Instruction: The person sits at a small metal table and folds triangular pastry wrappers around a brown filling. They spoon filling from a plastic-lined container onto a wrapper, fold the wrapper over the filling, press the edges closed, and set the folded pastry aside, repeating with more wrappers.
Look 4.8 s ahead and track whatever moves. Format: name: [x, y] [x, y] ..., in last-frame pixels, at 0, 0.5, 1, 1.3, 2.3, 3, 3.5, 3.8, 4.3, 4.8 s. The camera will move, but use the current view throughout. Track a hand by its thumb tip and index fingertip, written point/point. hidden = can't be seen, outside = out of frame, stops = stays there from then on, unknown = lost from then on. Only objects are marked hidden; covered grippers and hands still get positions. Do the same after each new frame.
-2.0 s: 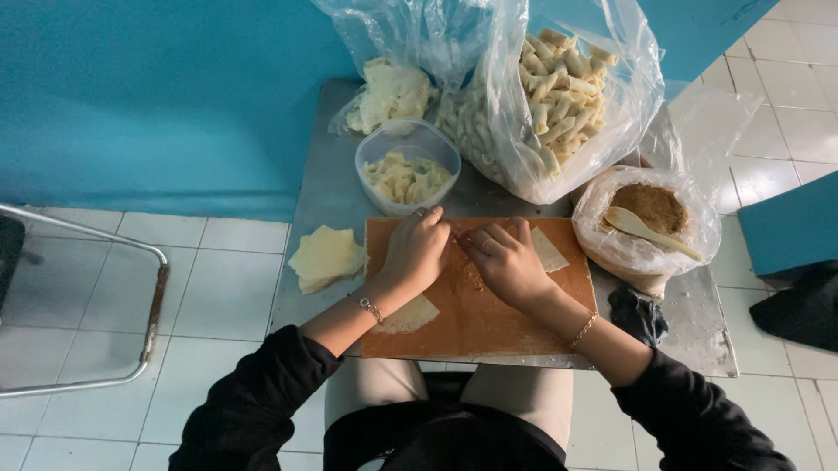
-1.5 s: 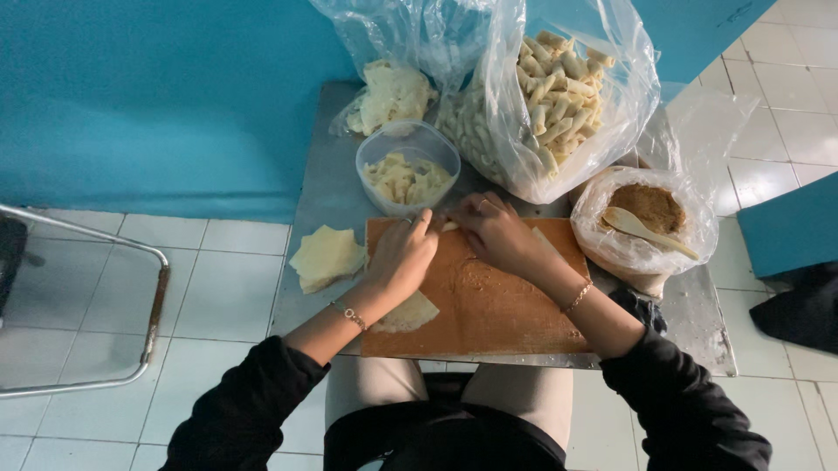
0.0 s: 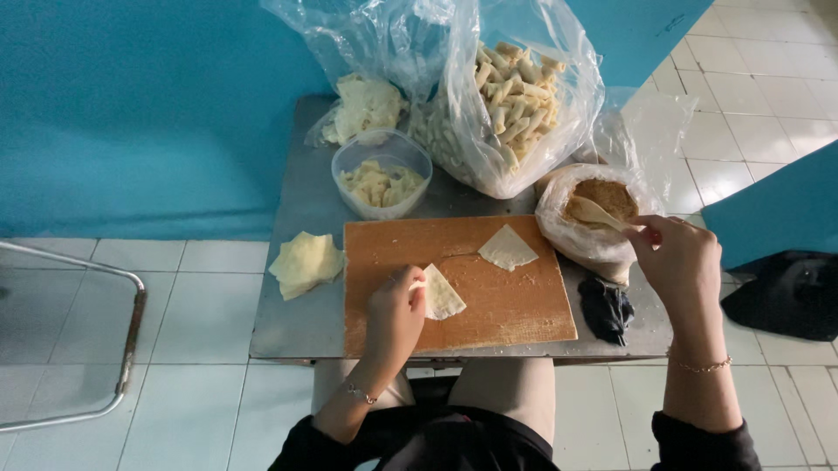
pale plastic spoon: [602, 216] [602, 215] [606, 219] [480, 283] [479, 284] [524, 254] [548, 243] [607, 212] stops
left hand: [422, 289]/[419, 279] [415, 309]/[411, 294] [409, 306]/[406, 290] [408, 305]/[406, 292] [414, 311]/[409, 294] [405, 318]/[400, 301] [402, 317]/[398, 298] [403, 315]/[397, 292] [417, 306]/[417, 284] [433, 326]/[442, 289]
right hand: [627, 229]/[633, 217] [639, 214]/[640, 206] [655, 229]/[652, 223] [525, 279]/[524, 275] [520, 287]/[515, 282] [570, 279]/[560, 269] [599, 272]/[590, 267] [652, 248]/[655, 237] [461, 313]/[469, 309] [448, 306]/[456, 280]

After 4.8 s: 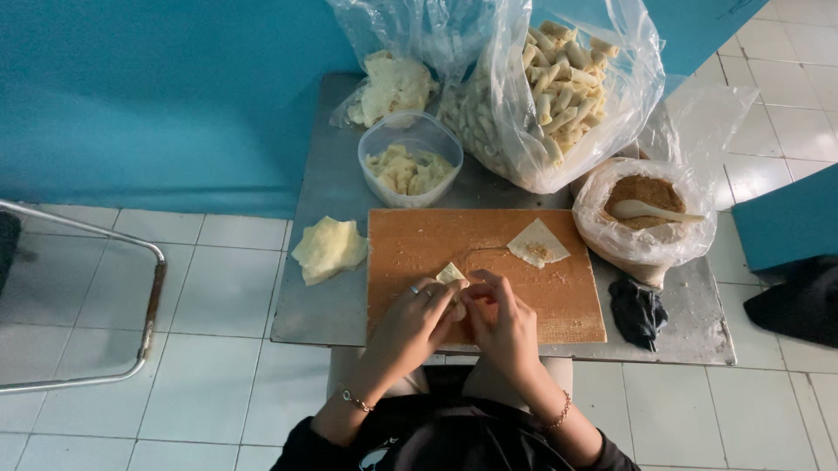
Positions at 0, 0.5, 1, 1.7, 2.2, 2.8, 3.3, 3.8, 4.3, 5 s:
triangular pastry wrapper: [452, 280] [453, 289] [450, 278] [452, 282] [450, 277] [449, 274] [446, 270] [445, 260] [552, 196] hidden
left hand: [452, 316]/[463, 279] [435, 309]/[463, 290] [443, 304]/[453, 295] [431, 310]/[446, 294] [445, 289]/[449, 284] [438, 295]/[447, 283] [429, 288]/[445, 268] [419, 276]/[437, 252] [452, 248]/[458, 234] [512, 242]/[510, 237]
right hand: [468, 297]/[478, 271] [456, 328]/[467, 278] [461, 301]/[463, 290] [456, 308]/[456, 298] [460, 305]/[454, 290] [462, 300]/[455, 282] [470, 289]/[455, 268] [459, 273]/[448, 255] [570, 210]/[569, 190] [647, 227]/[653, 225]

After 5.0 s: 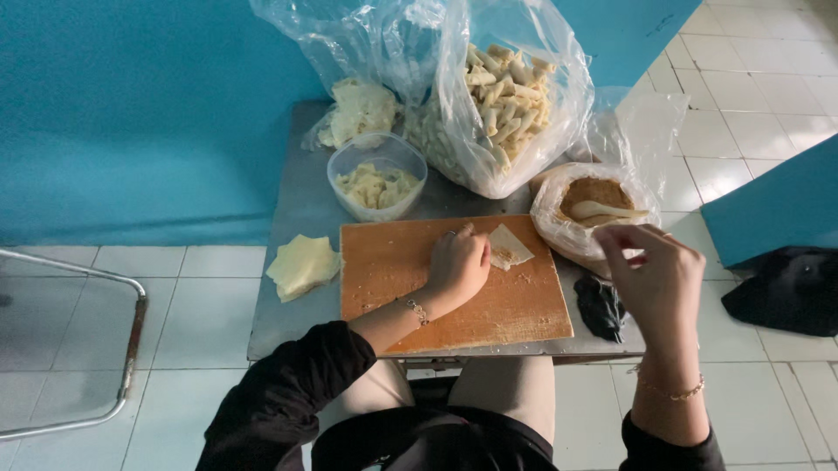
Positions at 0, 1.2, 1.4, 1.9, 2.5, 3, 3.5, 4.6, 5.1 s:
pale plastic spoon: [604, 211] [588, 214] [587, 212] [585, 212] [608, 209] [538, 246] [536, 251] [594, 214] [594, 214]
left hand: [486, 252]/[483, 248] [485, 237]/[483, 231] [487, 240]/[486, 234] [490, 252]/[487, 244] [519, 268]/[517, 265] [471, 253]/[462, 249] [480, 247]/[477, 247] [476, 254]/[489, 235] [496, 249]/[506, 225]
right hand: [604, 228]/[609, 225] [622, 216]/[625, 207] [617, 211]/[620, 199] [614, 208]/[615, 201] [661, 221]/[660, 216] [575, 255]/[576, 247] [578, 260]/[577, 254] [537, 271]/[542, 264] [520, 258]/[525, 253]

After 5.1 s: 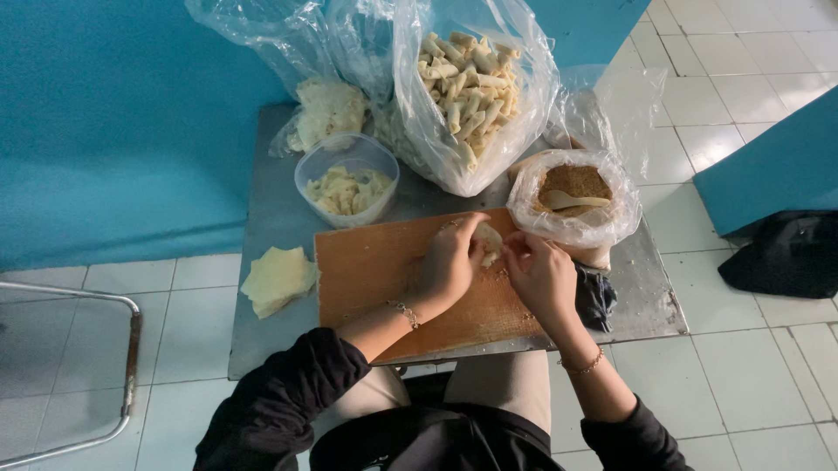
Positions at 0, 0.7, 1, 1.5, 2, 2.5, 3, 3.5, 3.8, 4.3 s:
left hand: [479, 242]/[487, 218] [482, 253]/[506, 219] [482, 245]/[495, 214] [472, 248]/[483, 241] [487, 256]/[485, 247] [478, 245]/[488, 239] [461, 246]/[476, 237] [473, 243]/[476, 238] [471, 242]/[472, 238] [463, 240]/[466, 238]
right hand: [504, 250]/[509, 244] [490, 269]/[509, 226] [497, 256]/[501, 234] [494, 253]/[490, 245] [491, 260]/[489, 248] [492, 253]/[487, 242] [493, 254]/[487, 238] [495, 254]/[482, 237] [493, 255]/[487, 240] [498, 250]/[485, 233]

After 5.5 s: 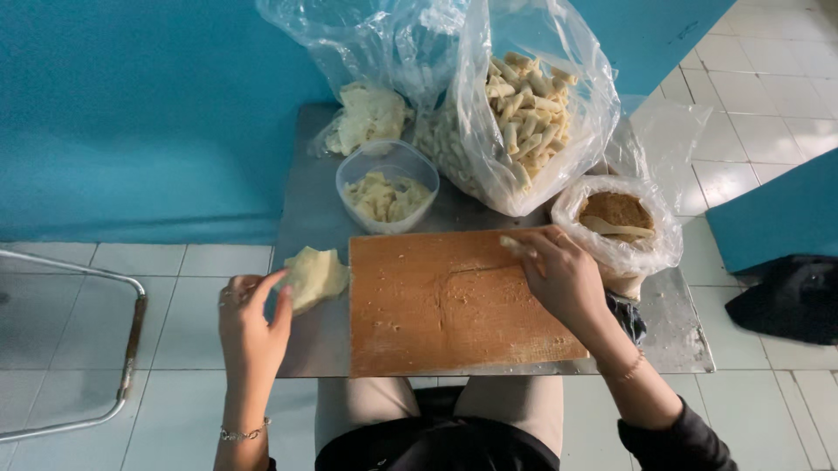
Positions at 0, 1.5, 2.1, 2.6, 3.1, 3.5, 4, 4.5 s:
triangular pastry wrapper: hidden hidden [551, 290] [529, 314] stops
triangular pastry wrapper: hidden hidden hidden hidden [501, 293] [511, 291] [468, 317] [461, 326]
triangular pastry wrapper: hidden [446, 294] [454, 330] [451, 319] [441, 330] [435, 333] [426, 331] [413, 315]
left hand: [288, 291]/[284, 270] [467, 331]/[448, 306] [446, 329]/[447, 318] [459, 339]/[459, 343] [426, 334]/[432, 328] [422, 335]/[425, 336] [416, 338]/[413, 344] [408, 330]/[389, 337]
right hand: [521, 250]/[516, 236] [460, 316]/[459, 313] [540, 311]/[546, 301] [473, 349]/[472, 335] [522, 299]/[499, 291] [513, 294]/[488, 271] [483, 309]/[467, 303] [468, 348]/[459, 313]

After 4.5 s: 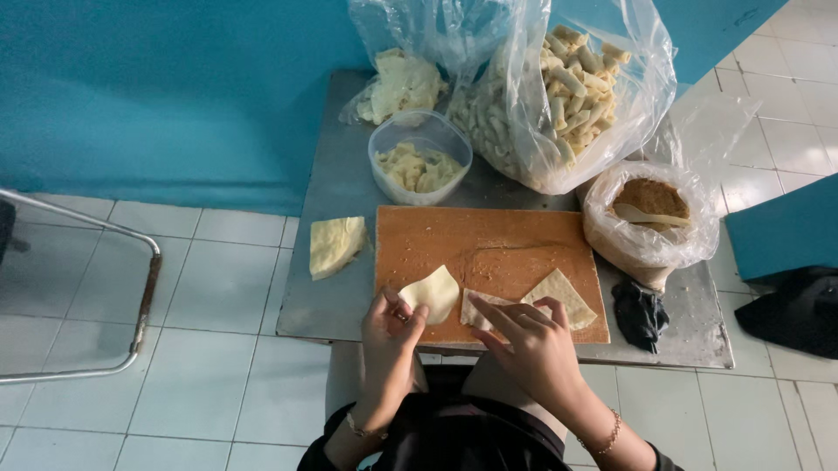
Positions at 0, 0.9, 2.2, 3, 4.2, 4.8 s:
triangular pastry wrapper: hidden hidden hidden [478, 296] [528, 243] [528, 243]
triangular pastry wrapper: [431, 294] [446, 304] [445, 307] [415, 316] [439, 265] [442, 249]
left hand: [425, 309]/[406, 314] [443, 328]/[433, 310] [428, 306]/[425, 302] [393, 308]/[396, 326] [362, 303]/[352, 304] [345, 259]/[328, 233]
right hand: [485, 331]/[480, 295] [461, 323]/[460, 313] [463, 313]/[459, 311] [503, 298]/[491, 284] [449, 252]/[453, 244] [455, 238]/[465, 214]

